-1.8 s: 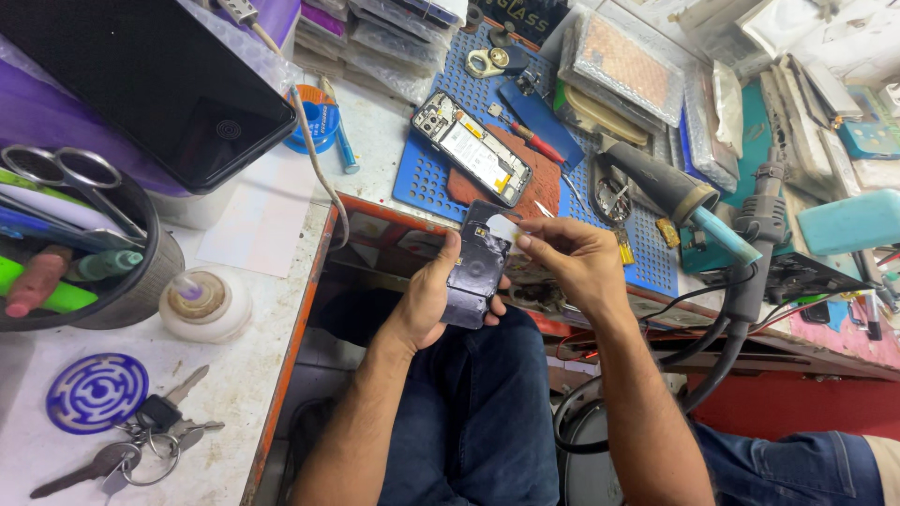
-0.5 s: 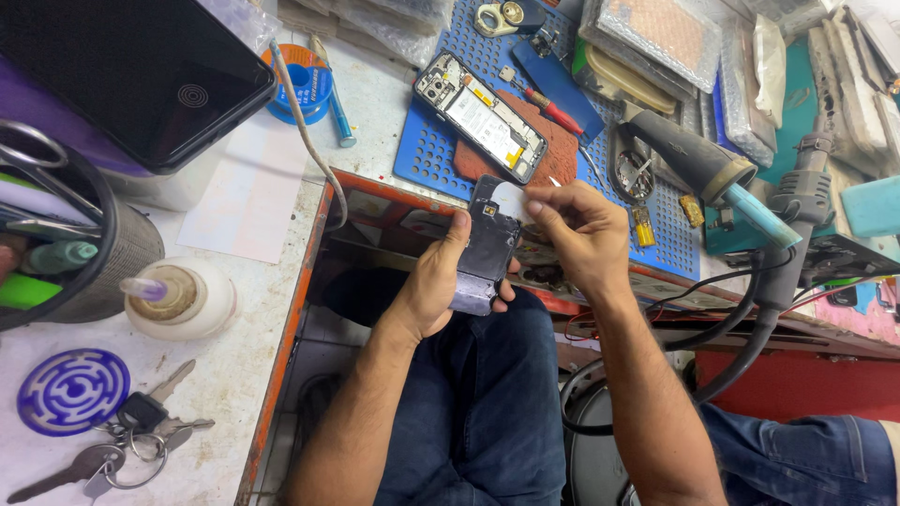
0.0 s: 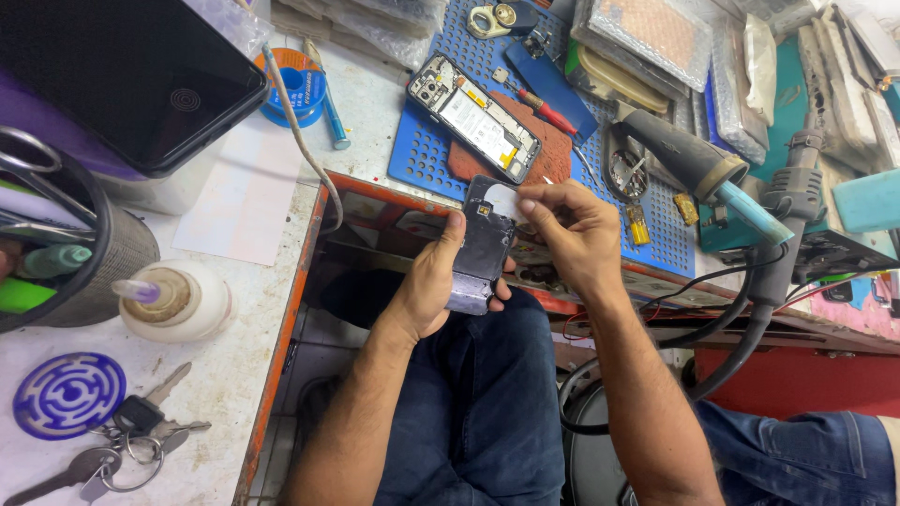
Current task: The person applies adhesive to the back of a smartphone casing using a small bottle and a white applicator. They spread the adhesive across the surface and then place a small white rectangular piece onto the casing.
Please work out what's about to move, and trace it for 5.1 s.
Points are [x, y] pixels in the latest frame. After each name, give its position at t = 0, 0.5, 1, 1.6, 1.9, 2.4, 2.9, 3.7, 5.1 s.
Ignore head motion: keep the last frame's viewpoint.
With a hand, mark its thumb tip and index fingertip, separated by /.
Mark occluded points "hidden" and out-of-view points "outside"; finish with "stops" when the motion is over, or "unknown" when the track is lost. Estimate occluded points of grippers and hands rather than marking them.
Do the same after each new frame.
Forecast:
thin white card with a yellow mark: [505, 201] [505, 201] [503, 202] [504, 203] [498, 198] [496, 198] [496, 199] [491, 199] [483, 197]
right hand: [525, 206]/[523, 196] [526, 205]/[524, 195] [524, 211]/[521, 197] [524, 209]/[520, 199] [518, 207]/[515, 192] [515, 210]/[513, 194] [518, 208]/[514, 198] [511, 209]/[508, 195] [507, 209]/[505, 199]

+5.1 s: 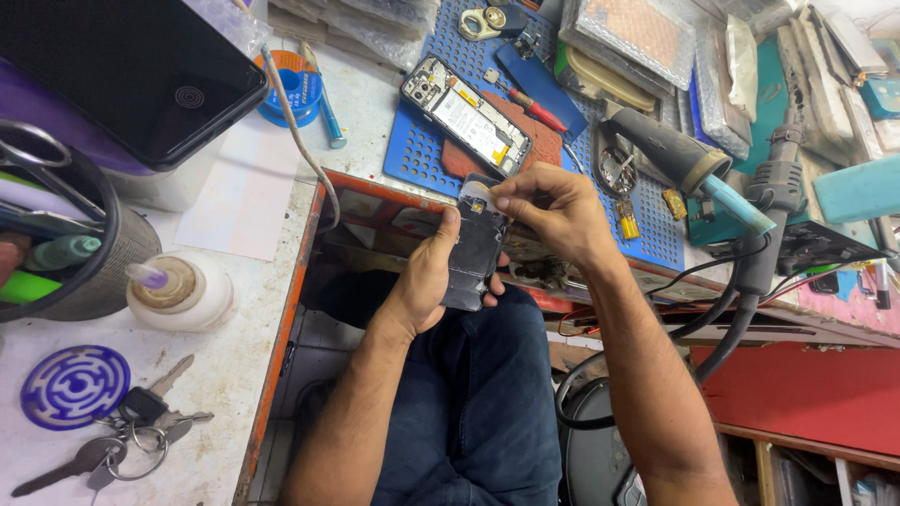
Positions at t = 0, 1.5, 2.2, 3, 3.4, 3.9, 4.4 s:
black smartphone back casing: [474, 243] [476, 244] [464, 216] [457, 229] [467, 249] [465, 237] [465, 241]
thin white card with a yellow mark: [478, 194] [482, 192] [467, 169] [454, 181] [456, 184] stops
small white bottle with a purple nozzle: [180, 291] [180, 291] [180, 291] [140, 277] [578, 157] [613, 162] [567, 160]
left hand: [445, 209]/[497, 239] [448, 208]/[498, 240] [419, 191]/[486, 202] [414, 204]/[480, 211] [428, 210]/[476, 214] [425, 217]/[485, 218] [424, 222]/[486, 219]
right hand: [502, 205]/[499, 196] [502, 205]/[497, 187] [532, 175]/[534, 144] [118, 349]/[114, 203] [570, 201]/[585, 68] [601, 193]/[637, 130] [585, 162]/[579, 125]

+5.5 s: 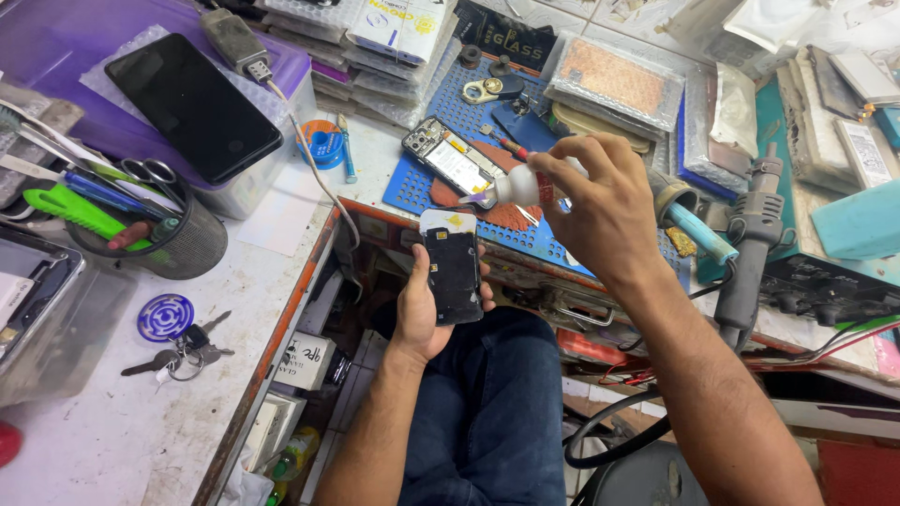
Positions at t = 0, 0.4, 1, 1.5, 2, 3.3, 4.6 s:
black smartphone back casing: [453, 266] [437, 269] [416, 270] [425, 293] [431, 283] [496, 272] [491, 273]
thin white card with a yellow mark: [447, 221] [431, 223] [410, 226] [438, 236] [436, 238] [518, 233] [515, 235]
small white bottle with a purple nozzle: [532, 184] [498, 188] [466, 192] [349, 215] [231, 277] stops
left hand: [412, 244]/[476, 247] [394, 248]/[464, 249] [372, 250]/[443, 252] [389, 255]/[443, 257] [399, 255]/[457, 280] [483, 231]/[518, 275] [482, 233]/[515, 275]
right hand: [543, 185]/[531, 160] [524, 184]/[502, 165] [500, 187]/[467, 171] [340, 244]/[358, 190] [212, 322]/[233, 238] [513, 224]/[513, 212] [509, 222]/[510, 213]

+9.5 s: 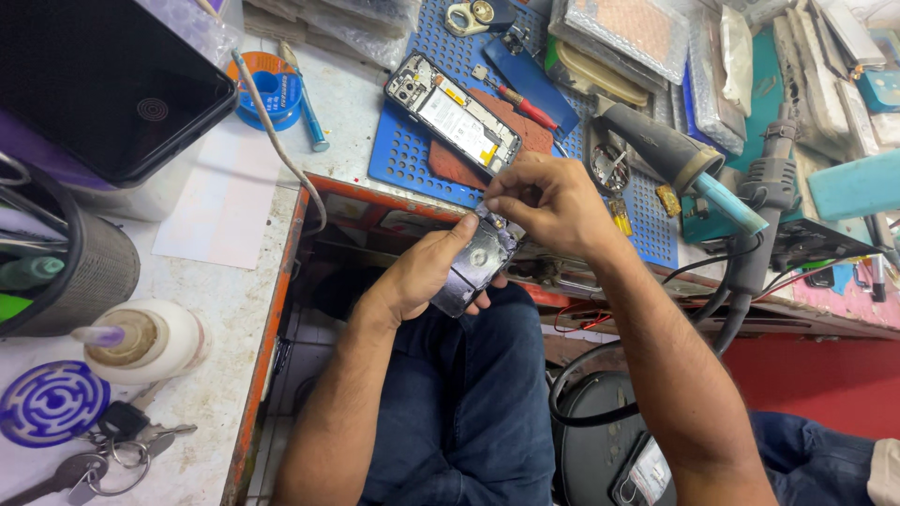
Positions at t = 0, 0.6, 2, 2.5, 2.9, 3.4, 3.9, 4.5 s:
black smartphone back casing: [475, 261] [477, 263] [475, 263] [475, 263] [474, 263] [473, 265] [471, 262] [488, 291]
thin white card with a yellow mark: [505, 224] [516, 232] [500, 227] [500, 227] [501, 228] [505, 231] [507, 234] [510, 249]
left hand: [468, 212]/[502, 260] [470, 214]/[504, 260] [467, 214]/[501, 260] [466, 213]/[500, 259] [466, 213]/[500, 260] [466, 213]/[500, 259] [465, 214]/[498, 258] [456, 257]/[507, 280]
right hand: [493, 206]/[495, 198] [505, 216]/[505, 206] [491, 206]/[488, 200] [492, 210]/[491, 200] [496, 212]/[495, 205] [494, 216]/[495, 207] [499, 218]/[500, 209] [574, 252]/[586, 228]

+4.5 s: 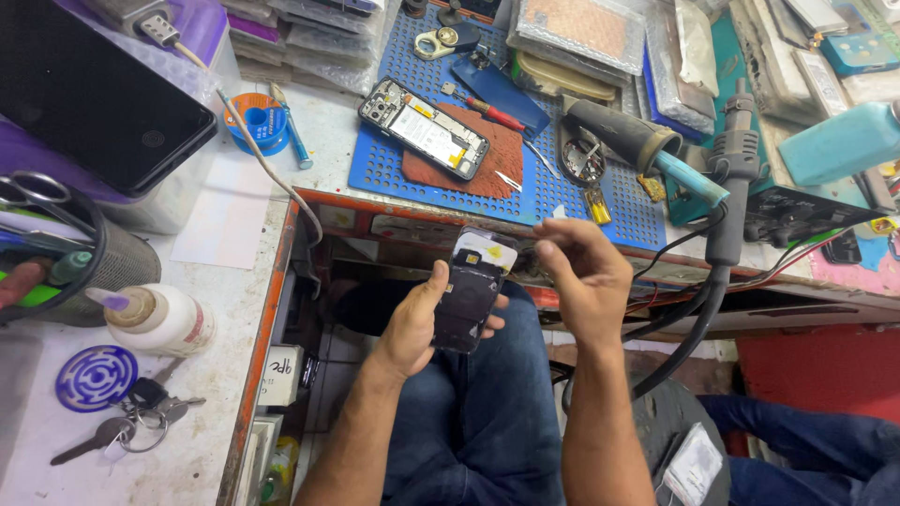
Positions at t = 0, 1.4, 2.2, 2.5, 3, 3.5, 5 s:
black smartphone back casing: [471, 290] [512, 353] [504, 377] [498, 379] [490, 389] [488, 389] [474, 344]
thin white card with a yellow mark: [487, 250] [529, 341] [568, 386] [559, 391] [573, 386] [567, 379] [556, 323]
left hand: [435, 260]/[491, 280] [530, 378]/[510, 321] [536, 402]/[501, 360] [531, 404]/[494, 367] [530, 408]/[487, 385] [526, 407]/[482, 384] [498, 340]/[477, 294]
right hand: [544, 246]/[551, 222] [545, 361]/[560, 340] [585, 403]/[606, 395] [578, 409]/[599, 402] [591, 404]/[607, 397] [586, 395]/[603, 386] [564, 351]/[552, 344]

